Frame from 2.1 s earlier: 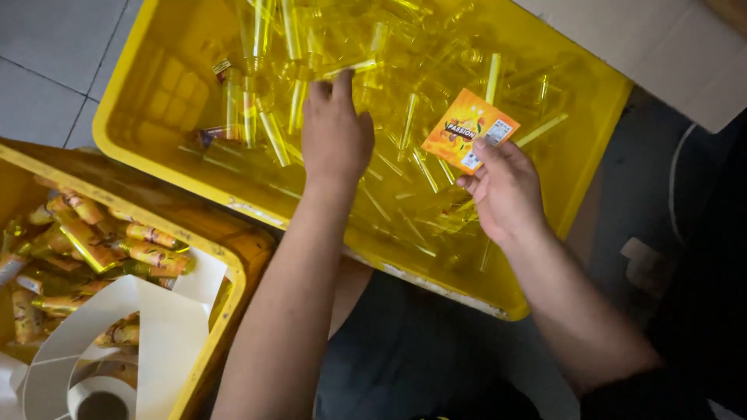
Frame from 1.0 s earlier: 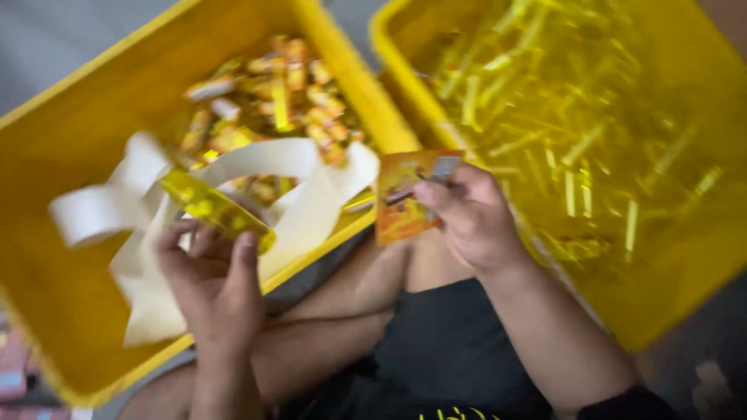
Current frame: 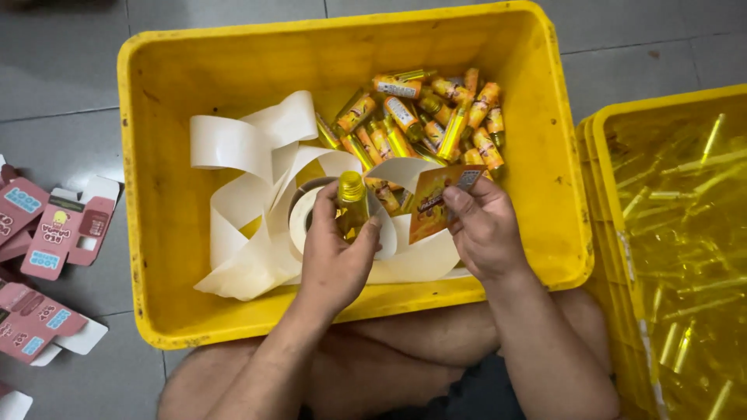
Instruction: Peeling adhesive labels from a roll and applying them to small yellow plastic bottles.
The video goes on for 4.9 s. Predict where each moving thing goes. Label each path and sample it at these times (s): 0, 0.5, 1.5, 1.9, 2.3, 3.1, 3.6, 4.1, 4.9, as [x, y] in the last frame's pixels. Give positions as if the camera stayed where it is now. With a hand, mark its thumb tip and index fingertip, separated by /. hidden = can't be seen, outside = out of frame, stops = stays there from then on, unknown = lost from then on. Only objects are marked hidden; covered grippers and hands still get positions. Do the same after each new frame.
small yellow plastic bottle: [353, 208] [372, 219] [370, 221] [372, 223] [368, 223] [372, 222] stops
orange Passion label: [444, 201] [438, 211] [411, 235] [414, 241] stops
left hand: [370, 226]/[348, 182] [377, 239]/[365, 192] [357, 226]/[373, 182] [354, 227]/[373, 186] [351, 226]/[371, 182] [352, 227]/[374, 185] [355, 228]/[375, 184] stops
right hand: [439, 184]/[447, 195] [438, 201]/[440, 209] [413, 230]/[411, 230] [418, 232]/[413, 231] [416, 230]/[412, 225] [419, 230]/[414, 225] [417, 231]/[413, 224] [416, 232]/[413, 223] [413, 233]/[411, 231]

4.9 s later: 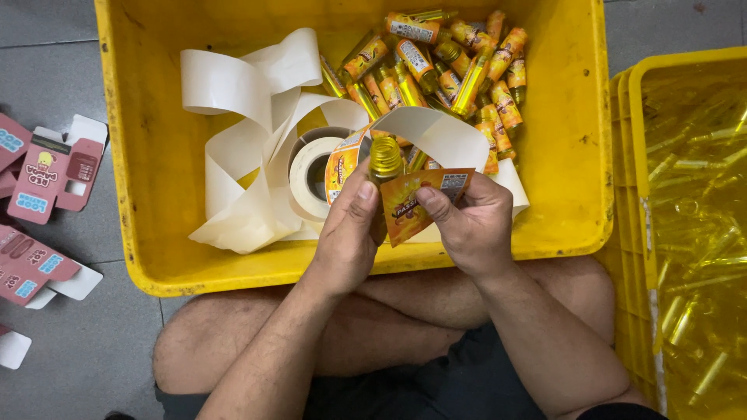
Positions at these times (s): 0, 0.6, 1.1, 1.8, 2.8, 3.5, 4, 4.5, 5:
small yellow plastic bottle: [386, 182] [388, 187] [392, 188] [380, 185] [374, 176] [380, 177] [401, 214] [417, 222] [410, 213]
orange Passion label: [423, 203] [419, 206] [425, 205] [414, 207] [414, 207] [419, 201] [431, 229] [443, 232] [433, 220]
left hand: [366, 188]/[391, 141] [393, 229]/[394, 158] [412, 233]/[399, 156] [409, 222]/[395, 155] [376, 191]/[374, 144] [370, 194]/[392, 152] [391, 238]/[417, 201] [418, 255]/[437, 208] [405, 238]/[415, 202]
right hand: [425, 193]/[423, 191] [435, 187]/[426, 202] [443, 181]/[425, 194] [437, 190]/[421, 202] [434, 197]/[431, 230] [444, 180]/[436, 208] [451, 189]/[439, 220] [449, 194]/[452, 231] [433, 197]/[442, 216]

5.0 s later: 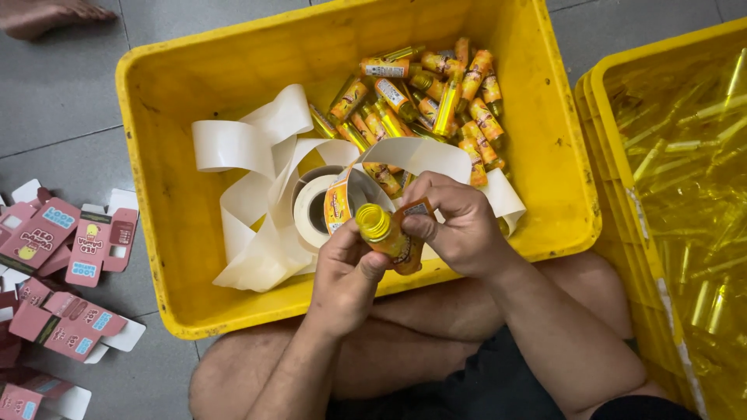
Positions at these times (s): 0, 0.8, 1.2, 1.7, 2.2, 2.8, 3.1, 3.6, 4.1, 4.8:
small yellow plastic bottle: [383, 234] [382, 237] [375, 221] [348, 233] [395, 193] [399, 82] stops
orange Passion label: [404, 238] [400, 238] [383, 228] [359, 231] [402, 191] [402, 83] stops
label roll with trailing backing strip: [328, 210] [328, 210] [328, 210] [328, 210] [328, 210] [328, 210] [336, 212] [336, 219] [332, 215] [328, 228]
orange Passion label: hidden hidden hidden hidden hidden hidden hidden [399, 253] [384, 267] [134, 198]
left hand: [381, 257]/[390, 224] [378, 256]/[371, 215] [352, 236]/[343, 198] [340, 237]/[309, 224] [364, 195]/[352, 173] [398, 241]/[402, 220] [357, 199]/[288, 148] [428, 289]/[404, 208] [364, 277]/[387, 229] [180, 234]/[132, 217]
right hand: [400, 218]/[413, 233] [389, 249]/[388, 206] [388, 234]/[380, 211] [373, 251]/[373, 210] [412, 205]/[411, 179] [439, 181]/[449, 152] [478, 147]/[473, 129] [520, 166]/[537, 180] [476, 268]/[469, 207] [398, 248]/[394, 165]

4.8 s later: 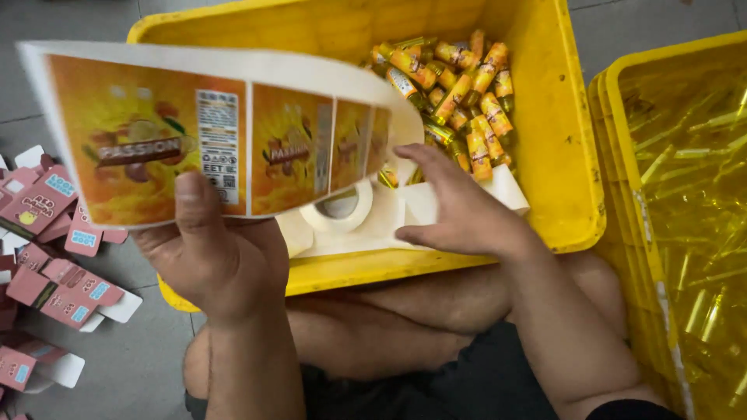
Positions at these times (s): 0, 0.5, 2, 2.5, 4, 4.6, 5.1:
label roll with trailing backing strip: [336, 203] [341, 192] [359, 179] [345, 192] [333, 200] stops
orange Passion label: [149, 142] [58, 235] [379, 148] [504, 99] outside outside [705, 269]
left hand: [193, 185]/[146, 161] [161, 247]/[98, 244] [380, 214]/[384, 193] [255, 198]/[259, 199] outside [725, 245]/[744, 240] [555, 222]/[560, 194]
right hand: [405, 228]/[409, 143] [416, 178]/[425, 148] [398, 203]/[394, 186] [547, 122]/[530, 120] outside outside [702, 266]/[711, 284]

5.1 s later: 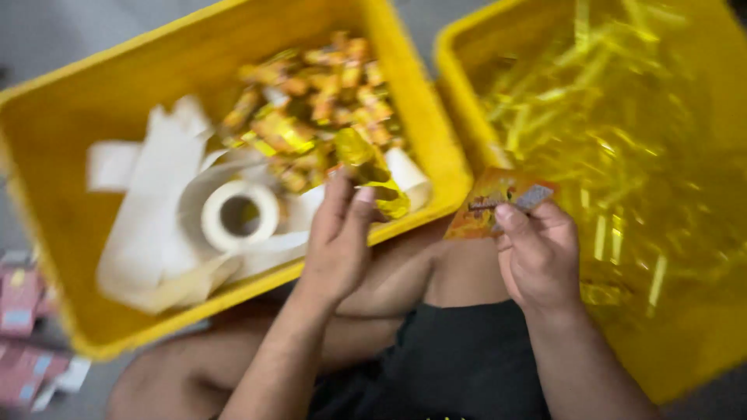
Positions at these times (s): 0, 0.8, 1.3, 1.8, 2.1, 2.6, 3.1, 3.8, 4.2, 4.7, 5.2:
small yellow plastic bottle: [371, 174] [220, 212] [220, 219] [232, 222] [228, 225] [227, 227] [219, 228] [221, 229] [217, 230] [224, 230] [209, 229]
orange Passion label: [500, 204] [293, 197] [280, 220] [266, 237] [258, 240] [260, 239] [260, 239] [259, 240] [259, 240] [257, 239] [259, 233]
left hand: [365, 195]/[374, 170] [216, 228]/[210, 197] [216, 231]/[210, 194] [224, 242]/[213, 198] [218, 243]/[214, 198] [217, 245]/[217, 199] [209, 246]/[211, 198] [212, 248]/[211, 200] [209, 246]/[209, 198] [214, 251]/[215, 202] [221, 272]/[205, 197]
right hand: [497, 203]/[507, 216] [289, 201]/[288, 179] [286, 226]/[287, 196] [260, 225]/[274, 222] [252, 229]/[266, 227] [257, 228]/[271, 228] [257, 228]/[271, 228] [255, 229]/[271, 229] [255, 229]/[271, 230] [252, 230]/[269, 230] [260, 227]/[270, 223]

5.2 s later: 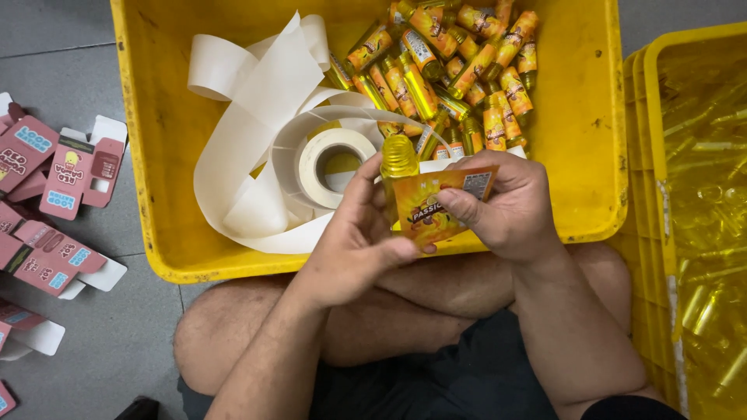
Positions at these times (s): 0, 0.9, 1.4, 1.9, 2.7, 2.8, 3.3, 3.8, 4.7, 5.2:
small yellow plastic bottle: [400, 187] [388, 207] [383, 212] [399, 200] [408, 209] [409, 208] [408, 211] [377, 201] [411, 166] [484, 72]
orange Passion label: [439, 204] [418, 222] [413, 223] [430, 209] [434, 215] [435, 214] [419, 220] [389, 207] [417, 171] [484, 70]
left hand: [413, 243]/[395, 146] [339, 197]/[416, 203] [348, 200]/[417, 204] [402, 223]/[410, 181] [404, 232]/[416, 195] [404, 223]/[426, 189] [410, 250]/[410, 184] [367, 206]/[368, 181] [391, 205]/[368, 138] [425, 237]/[417, 193]
right hand: [446, 199]/[454, 196] [427, 218]/[435, 221] [429, 205]/[430, 223] [446, 189]/[443, 209] [434, 207]/[437, 208] [430, 213]/[437, 204] [406, 238]/[420, 189] [402, 226]/[405, 178] [441, 181]/[438, 147] [445, 165]/[465, 137]

